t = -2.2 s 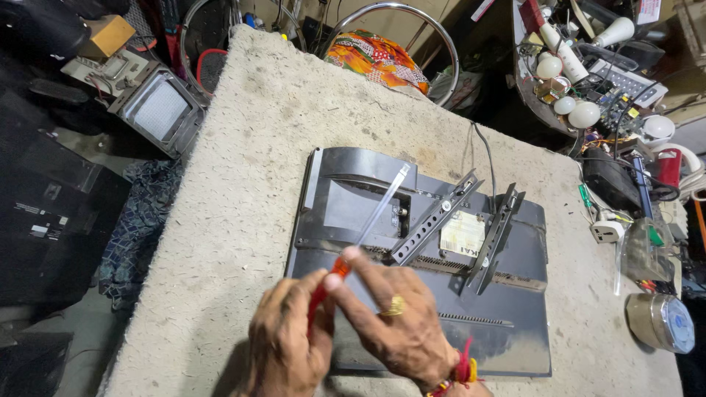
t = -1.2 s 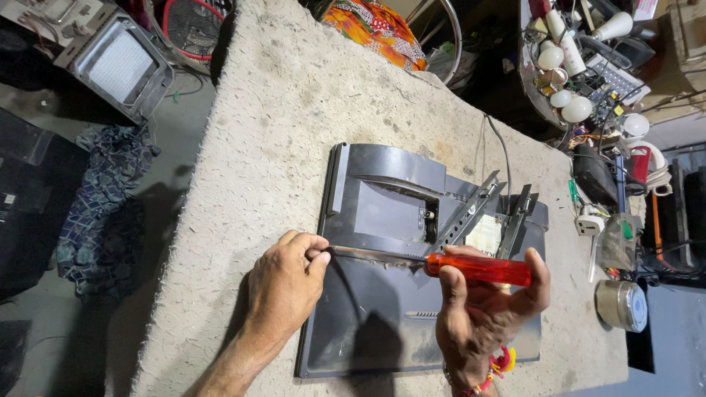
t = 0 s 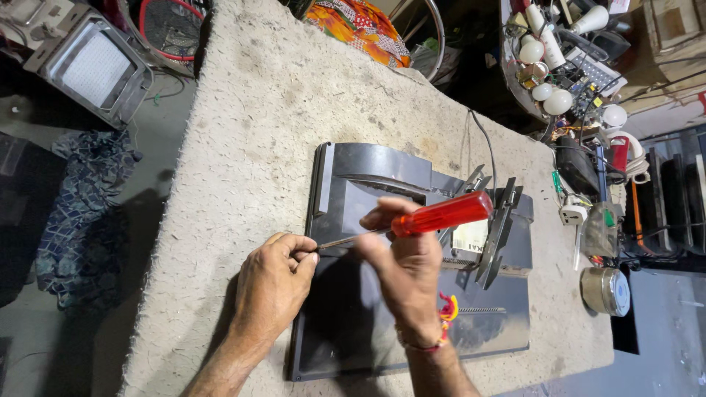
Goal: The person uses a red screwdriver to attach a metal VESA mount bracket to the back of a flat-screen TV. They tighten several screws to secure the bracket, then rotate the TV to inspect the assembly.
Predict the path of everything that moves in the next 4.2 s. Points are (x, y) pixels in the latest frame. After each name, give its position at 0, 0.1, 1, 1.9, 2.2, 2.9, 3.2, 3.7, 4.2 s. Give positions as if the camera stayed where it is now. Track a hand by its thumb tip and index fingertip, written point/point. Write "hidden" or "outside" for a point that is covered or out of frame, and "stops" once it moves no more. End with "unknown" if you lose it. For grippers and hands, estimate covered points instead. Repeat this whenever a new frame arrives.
red-handled screwdriver: (400, 226) (398, 228) (348, 263) (523, 256) (492, 242) (527, 257) (526, 251) (532, 205) (527, 214)
perforated metal mount bracket: (463, 196) (463, 196) (463, 196) (463, 196) (455, 213) (454, 219) stops
left hand: (313, 257)/(311, 250) (314, 257)/(309, 248) (300, 259)/(301, 243) (275, 234)/(271, 230) (261, 230)/(273, 224) (297, 198)/(297, 206) (342, 210)/(343, 212) (443, 227)/(444, 232) (430, 228)/(438, 233)
right hand: (364, 243)/(385, 206) (351, 240)/(358, 226) (321, 261)/(326, 244) (468, 242)/(473, 238) (448, 236)/(459, 232) (473, 239)/(487, 238) (472, 233)/(484, 232) (509, 203)/(544, 179) (630, 228)/(525, 215)

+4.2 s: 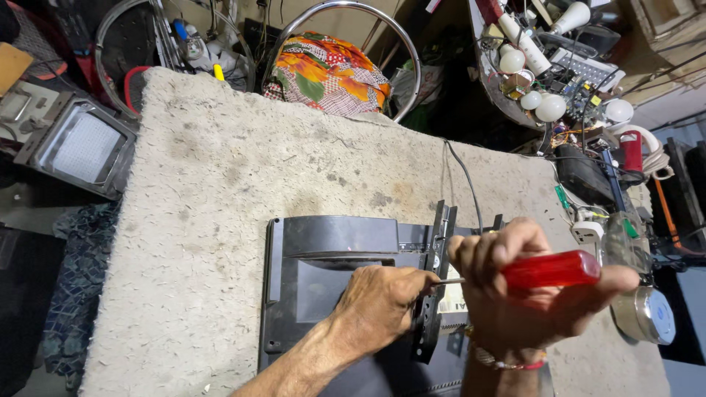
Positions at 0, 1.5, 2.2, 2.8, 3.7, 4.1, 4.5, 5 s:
red-handled screwdriver: (507, 276) (493, 227) (484, 231) (525, 224) (479, 223) (585, 207) (345, 163) (317, 185)
left hand: (411, 287)/(420, 292) (390, 240)/(380, 245) (435, 251)/(443, 244) (423, 249)/(440, 243) (399, 251)/(404, 242) (416, 248)/(409, 251) (220, 205)/(242, 208) (290, 216)/(297, 206)
right hand: (631, 290)/(505, 277) (455, 238)/(461, 230) (447, 245)/(463, 227) (545, 210)/(517, 188) (442, 246)/(449, 227) (517, 206)/(525, 199) (308, 187)/(314, 180) (288, 205)/(295, 197)

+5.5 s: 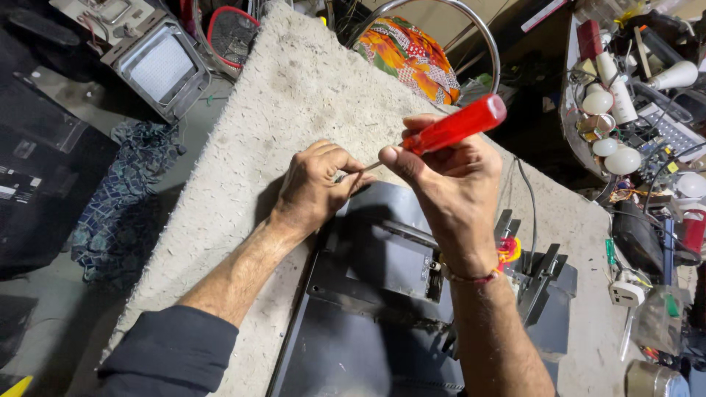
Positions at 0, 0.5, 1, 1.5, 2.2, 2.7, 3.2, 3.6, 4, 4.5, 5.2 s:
red-handled screwdriver: (414, 144) (407, 147) (409, 139) (429, 136) outside (613, 363) (584, 357) (593, 355) (632, 373) (638, 379) (611, 338)
perforated metal mount bracket: (538, 287) (538, 287) (538, 287) (538, 287) (538, 287) (538, 287) (519, 305) (516, 295) stops
left hand: (371, 179)/(356, 170) (369, 173)/(360, 166) (368, 175)/(361, 165) (349, 156)/(343, 142) (356, 196)/(367, 207) (449, 339)/(426, 300) (476, 349)/(457, 333) (498, 341)/(461, 348) (510, 389)/outside outside (595, 371)/(560, 360)
right hand: (386, 154)/(411, 117) (371, 164)/(379, 146) (372, 157)/(378, 136) (386, 161)/(391, 142) (644, 385)/(680, 385) (565, 355)/(584, 351) (554, 359)/(573, 356) (554, 352)/(563, 347) (575, 372)/(623, 335) outside (575, 325)/(588, 305)

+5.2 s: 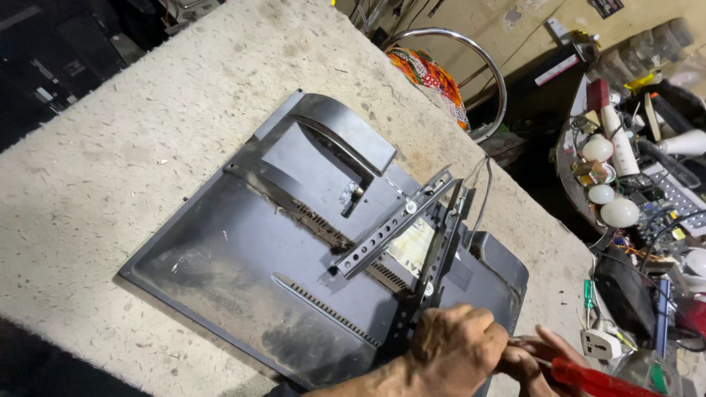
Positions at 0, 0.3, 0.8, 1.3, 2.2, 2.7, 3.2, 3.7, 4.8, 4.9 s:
red-handled screwdriver: (563, 369) (595, 386) (592, 391) outside (520, 332) (575, 392) (568, 386) (608, 357) (608, 369) (618, 384)
perforated metal mount bracket: (395, 224) (395, 224) (397, 223) (387, 211) stops
left hand: (515, 364)/(481, 348) (368, 292)/(340, 250) (358, 299)/(343, 255) (314, 258)/(310, 219) (356, 367)/(347, 345) (433, 362)/(453, 380) (413, 358)/(415, 383) (524, 381)/(507, 381) (480, 303)/(513, 280) (462, 283)/(473, 256)
right hand: (523, 345)/(544, 330) (531, 349)/(555, 339) (511, 352)/(531, 345) (491, 348)/(511, 344) (478, 330)/(487, 309) (511, 396)/(517, 373) (522, 377)/(532, 367) (578, 367)/(582, 361) (580, 367)/(584, 369) (584, 363)/(591, 364)

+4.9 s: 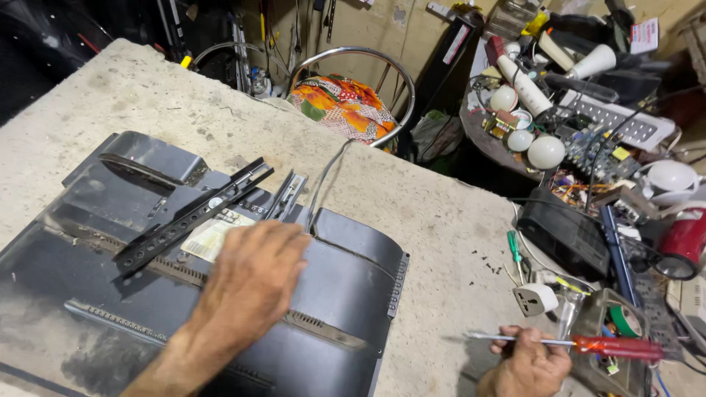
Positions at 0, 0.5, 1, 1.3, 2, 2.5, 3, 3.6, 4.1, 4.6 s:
red-handled screwdriver: (578, 343) (375, 214) (338, 209) (298, 181) (281, 186) (308, 187) (404, 204) (601, 366) (579, 320) (450, 245)
left hand: (301, 267)/(304, 236) (198, 273)/(198, 256) (223, 257)/(223, 233) (298, 185)/(316, 131) (310, 227)/(302, 158) (314, 210)/(291, 148) (305, 239)/(311, 204) (443, 270)/(445, 273) (362, 280)/(354, 239) (375, 268)/(368, 232)
right hand: (534, 328)/(546, 328) (328, 218)/(338, 218) (296, 220)/(312, 217) (288, 216)/(292, 215) (293, 228)/(292, 201) (303, 217)/(306, 198) (349, 222)/(352, 209) (539, 329)/(546, 326) (516, 310)/(521, 307) (441, 279)/(435, 274)

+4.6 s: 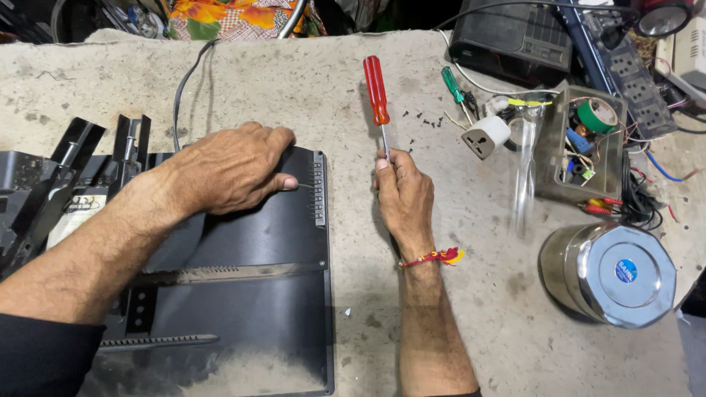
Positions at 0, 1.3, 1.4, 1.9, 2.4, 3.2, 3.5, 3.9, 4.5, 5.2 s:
red-handled screwdriver: (382, 119) (364, 139) stops
perforated metal mount bracket: (46, 198) (69, 222) (72, 222) (82, 218) (65, 214) stops
perforated metal mount bracket: (121, 182) (163, 215) (165, 214) (174, 213) (173, 215) (178, 215) (169, 213) (177, 216) (301, 208) (153, 210)
left hand: (295, 183)/(274, 147) (87, 290)/(111, 306) (90, 292)/(117, 306) (125, 308)/(136, 309) (103, 295)/(111, 272) (41, 291)/(26, 245) (36, 280)/(37, 252) (36, 278)/(33, 254) outside (18, 318)/outside
right hand: (383, 161)/(380, 158) (211, 288)/(211, 304) (216, 289)/(216, 304) (223, 286)/(225, 302) (222, 276)/(224, 296) (220, 280)/(227, 287) (223, 278)/(216, 291) (241, 283)/(229, 292) (356, 272)/(337, 275) (215, 294)/(230, 293)

